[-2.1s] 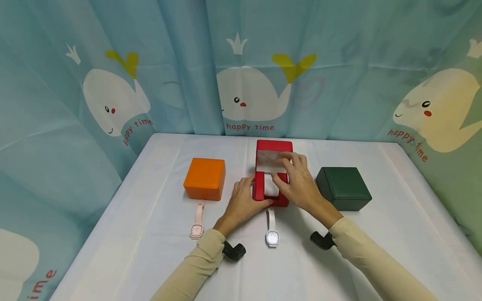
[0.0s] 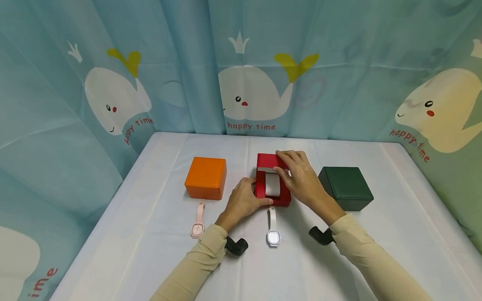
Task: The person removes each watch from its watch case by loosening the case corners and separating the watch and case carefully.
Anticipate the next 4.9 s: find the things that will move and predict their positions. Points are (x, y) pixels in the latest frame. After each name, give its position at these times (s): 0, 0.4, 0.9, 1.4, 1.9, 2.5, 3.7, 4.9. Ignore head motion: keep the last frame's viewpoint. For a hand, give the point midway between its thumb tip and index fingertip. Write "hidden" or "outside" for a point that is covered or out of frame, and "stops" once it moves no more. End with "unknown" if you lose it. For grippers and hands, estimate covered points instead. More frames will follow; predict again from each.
right hand: (275, 161) (275, 162) (275, 164) (275, 166) (275, 167) (275, 169) (276, 185) (273, 195)

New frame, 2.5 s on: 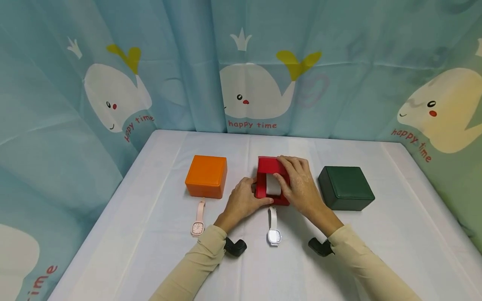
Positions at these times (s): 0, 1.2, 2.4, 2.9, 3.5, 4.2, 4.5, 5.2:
left hand: (264, 190) (267, 193) (265, 191) (264, 185) (312, 186) (343, 187) stops
right hand: (276, 168) (277, 184) (273, 194) (288, 196) (343, 189) (359, 190) stops

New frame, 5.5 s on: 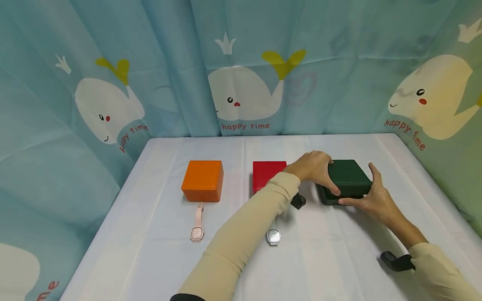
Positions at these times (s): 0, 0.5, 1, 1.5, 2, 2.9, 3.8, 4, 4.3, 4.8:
green watch box: (346, 181) (346, 180) (345, 178) (342, 172) (342, 171) stops
left hand: (336, 178) (338, 171) (337, 164) (332, 144) (331, 140) (338, 195) (334, 211) (333, 211) (334, 210) (334, 214)
right hand: (356, 182) (351, 185) (351, 186) (351, 187) (348, 189) (341, 178) (341, 184) (343, 188) (344, 189) (349, 187)

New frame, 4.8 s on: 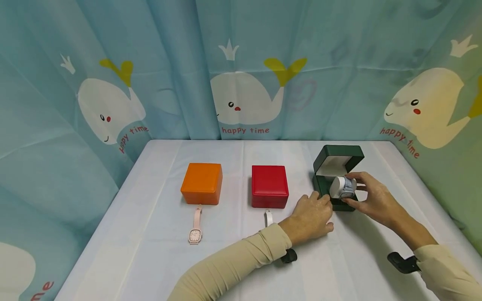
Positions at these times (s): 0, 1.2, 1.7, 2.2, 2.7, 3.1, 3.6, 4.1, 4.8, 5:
blue wristwatch: (348, 189) (342, 211) (339, 217) (341, 221) (340, 224) (342, 225) (348, 228) (348, 243) (351, 237) (352, 237)
white watch cushion: (340, 187) (336, 216) (332, 220) (332, 225) (331, 225) (331, 224) (328, 221) stops
right hand: (346, 191) (340, 209) (332, 216) (334, 221) (338, 215) (341, 217) (349, 218) (346, 225) stops

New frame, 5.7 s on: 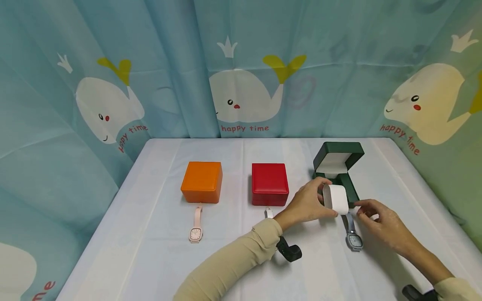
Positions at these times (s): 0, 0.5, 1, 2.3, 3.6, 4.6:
white watch cushion: (336, 199) (340, 190) (342, 188) (338, 189) stops
left hand: (336, 198) (338, 190) (340, 188) (336, 189) (336, 204) (334, 220)
right hand: (357, 209) (354, 202) (351, 205) (349, 203) (349, 176) (336, 149)

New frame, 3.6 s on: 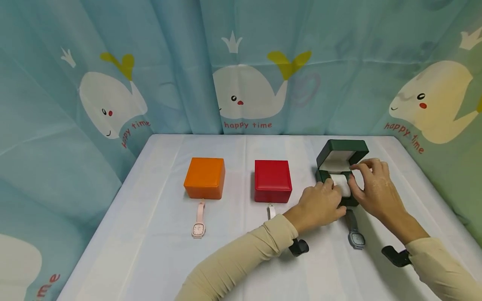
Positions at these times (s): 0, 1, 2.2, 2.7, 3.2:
green watch box: (340, 171) (337, 173) (334, 178) stops
left hand: (339, 202) (337, 219) stops
right hand: (353, 175) (341, 147) (338, 164) (334, 178) (334, 180)

